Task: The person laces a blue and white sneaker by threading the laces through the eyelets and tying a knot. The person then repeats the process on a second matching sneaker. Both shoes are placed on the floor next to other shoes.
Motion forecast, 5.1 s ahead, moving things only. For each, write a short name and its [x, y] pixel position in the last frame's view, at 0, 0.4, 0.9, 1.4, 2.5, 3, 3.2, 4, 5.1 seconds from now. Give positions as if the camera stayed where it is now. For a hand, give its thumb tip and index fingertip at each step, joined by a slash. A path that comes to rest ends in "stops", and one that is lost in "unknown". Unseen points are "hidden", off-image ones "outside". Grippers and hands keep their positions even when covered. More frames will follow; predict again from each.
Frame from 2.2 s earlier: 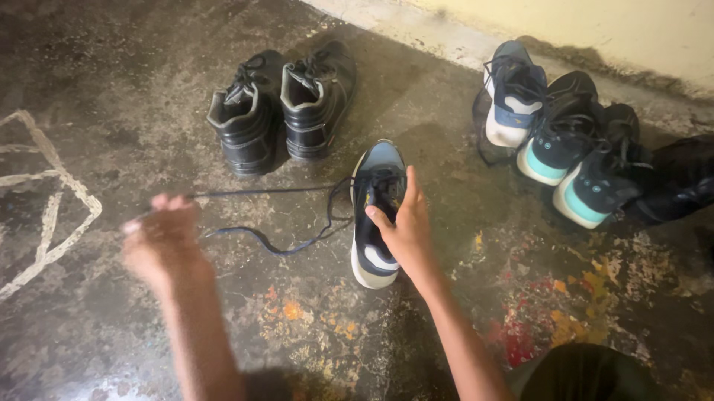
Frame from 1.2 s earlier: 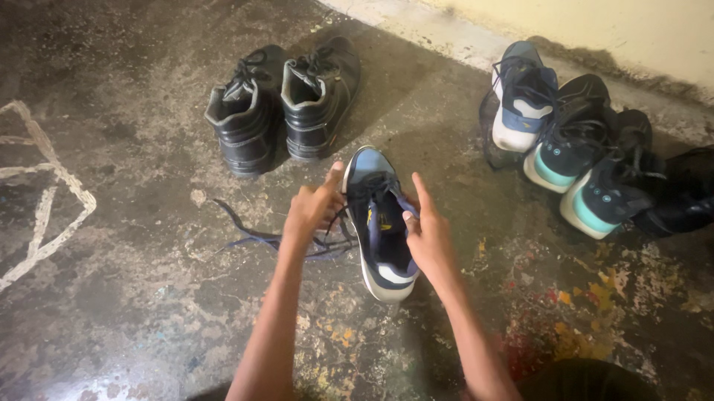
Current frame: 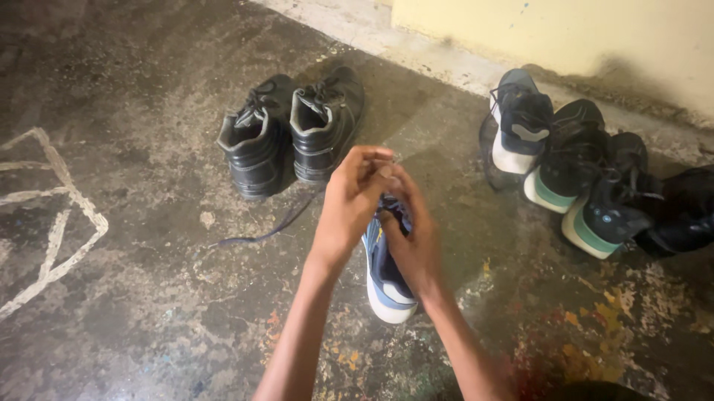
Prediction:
dark blue shoelace: [364, 189] [355, 196] [342, 207] [366, 207] [375, 209] [377, 207] [378, 210] [380, 212] [382, 206]
left hand: [387, 170]/[387, 155] [322, 105]/[319, 83] [301, 72]/[303, 59] [384, 192]/[380, 187] [386, 205]/[385, 203] [390, 209]/[385, 201] [391, 207]/[390, 202] [394, 204]/[392, 199] [392, 199]/[391, 202]
right hand: [386, 216]/[398, 169] [368, 237]/[373, 233] [362, 266]/[370, 265] [421, 213]/[414, 197] [415, 226]/[414, 214] [407, 223]/[410, 212] [407, 223]/[409, 212] [402, 230]/[399, 219] [408, 205]/[405, 192]

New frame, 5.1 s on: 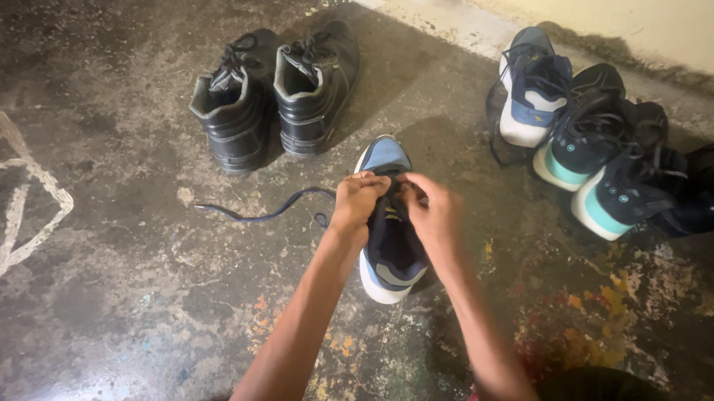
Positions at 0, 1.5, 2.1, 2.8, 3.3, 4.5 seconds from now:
dark blue shoelace: [377, 189] [384, 191] [393, 175] [389, 200] [387, 198] [397, 186]
left hand: [388, 181]/[387, 184] [388, 185]/[378, 153] [441, 163]/[444, 148] [405, 195]/[400, 195] [400, 201]/[392, 198] [364, 209]/[330, 174]
right hand: [406, 188]/[403, 174] [400, 194]/[402, 186] [469, 156]/[470, 149] [425, 197]/[417, 195] [430, 195]/[419, 196] [562, 178]/[552, 176]

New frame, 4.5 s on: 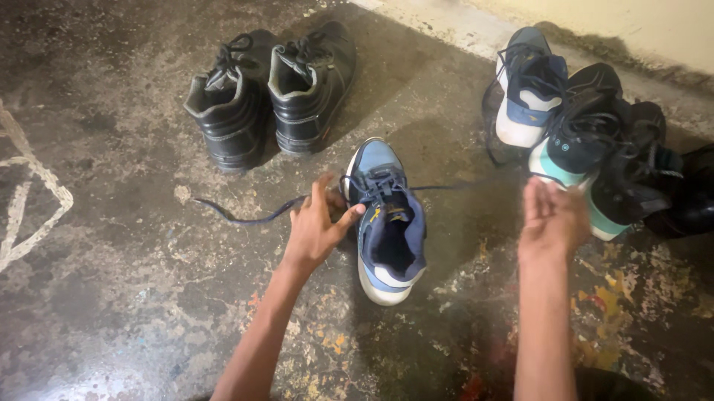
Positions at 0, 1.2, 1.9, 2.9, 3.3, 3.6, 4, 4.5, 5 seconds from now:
blue and white sneaker: [385, 221] [380, 221] [383, 221] [371, 221] [371, 221] [369, 223] [376, 222] [369, 224] [359, 227]
dark blue shoelace: [396, 187] [387, 190] [402, 205] [360, 196] [358, 199] [344, 199] [317, 206] [320, 208] [319, 226]
left hand: [361, 210]/[328, 175] [387, 214]/[349, 216] [397, 172]/[376, 170] [342, 216]/[347, 212] [346, 212]/[349, 208] [326, 213]/[335, 206] [167, 232]/[150, 235] [308, 212]/[305, 209] [310, 217]/[334, 250]
right hand: [561, 180]/[551, 179] [468, 189]/[457, 180] [452, 205]/[475, 203] [367, 208]/[371, 202] [369, 206]/[373, 197] [379, 200]/[376, 181] [410, 200]/[405, 161] [413, 202]/[408, 162] [400, 194]/[402, 165]

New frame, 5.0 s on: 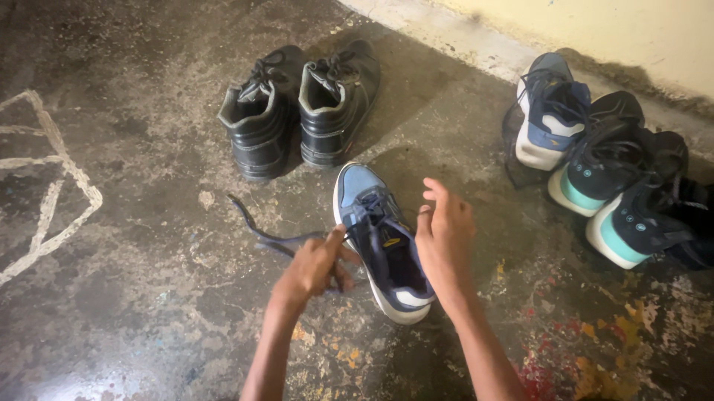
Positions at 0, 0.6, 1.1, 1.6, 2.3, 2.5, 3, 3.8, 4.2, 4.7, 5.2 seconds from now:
dark blue shoelace: [340, 237] [346, 230] [347, 230] [349, 224] [352, 232] [381, 217] [390, 212] [401, 215] [382, 219] stops
left hand: [332, 228]/[352, 262] [328, 219]/[354, 217] [317, 218]/[359, 222] [359, 224]/[381, 214] [326, 216]/[332, 212] [394, 217]/[391, 215] [405, 220]/[400, 215] [381, 263]/[333, 220] [362, 243]/[360, 244] [340, 239]/[337, 232] [343, 247]/[332, 243]
right hand: [424, 212]/[428, 183] [362, 240]/[369, 208] [367, 229]/[367, 221] [361, 247]/[365, 227] [416, 214]/[425, 186] [411, 229]/[420, 220] [425, 216]/[423, 222] [557, 208]/[543, 210] [440, 229]/[433, 207] [486, 214]/[483, 208] [491, 223]/[512, 214]

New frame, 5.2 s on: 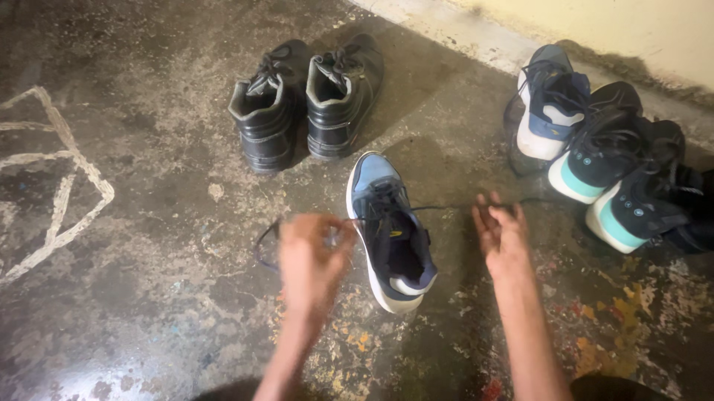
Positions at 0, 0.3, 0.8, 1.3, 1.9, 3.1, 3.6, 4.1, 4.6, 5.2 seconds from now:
dark blue shoelace: [388, 206] [389, 205] [385, 204] [375, 205] [377, 210] [345, 222] [354, 218] [344, 212] [332, 219] [375, 217]
left hand: [351, 232]/[341, 229] [386, 239]/[370, 234] [368, 234]/[369, 232] [378, 234]/[382, 231] [386, 236]/[373, 220] [211, 226]/[227, 217] [351, 215]/[355, 239] [277, 194]/[299, 196] [188, 190]/[203, 182] [383, 228]/[382, 251]
right hand: [494, 210]/[515, 202] [512, 204]/[511, 201] [460, 206]/[452, 209] [394, 231]/[395, 206] [400, 232]/[402, 219] [395, 228]/[397, 210] [413, 234]/[419, 193] [413, 240]/[420, 193] [413, 238]/[428, 197] [393, 222]/[384, 209]

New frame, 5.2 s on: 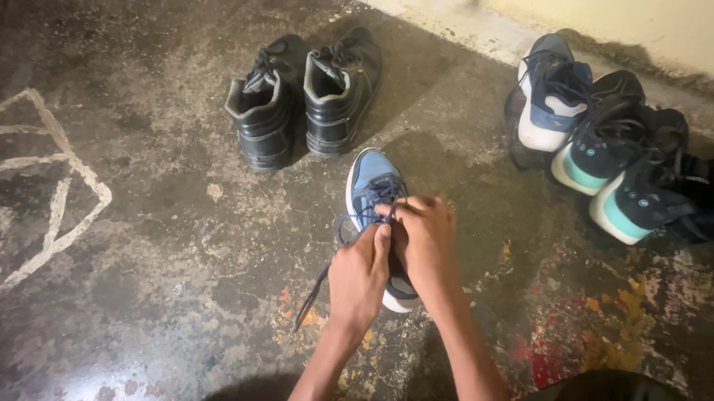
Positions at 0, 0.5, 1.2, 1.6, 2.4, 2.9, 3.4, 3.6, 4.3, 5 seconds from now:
dark blue shoelace: [373, 216] [377, 217] [386, 217] [383, 211] [378, 206] [382, 205] [392, 209] [382, 207] [382, 205] [363, 197]
left hand: [382, 228]/[381, 250] [393, 231]/[390, 222] [407, 239]/[404, 230] [397, 235]/[399, 227] [386, 234]/[388, 216] [400, 231]/[394, 211] [371, 249]/[351, 202] [351, 236]/[350, 225] [357, 223]/[347, 257] [330, 204]/[347, 207]
right hand: [391, 220]/[381, 207] [415, 228]/[413, 206] [418, 235]/[420, 221] [418, 224]/[418, 217] [412, 225]/[407, 217] [420, 216]/[414, 211] [475, 217]/[461, 194] [426, 220]/[426, 210] [463, 222]/[471, 197] [400, 192]/[396, 166]

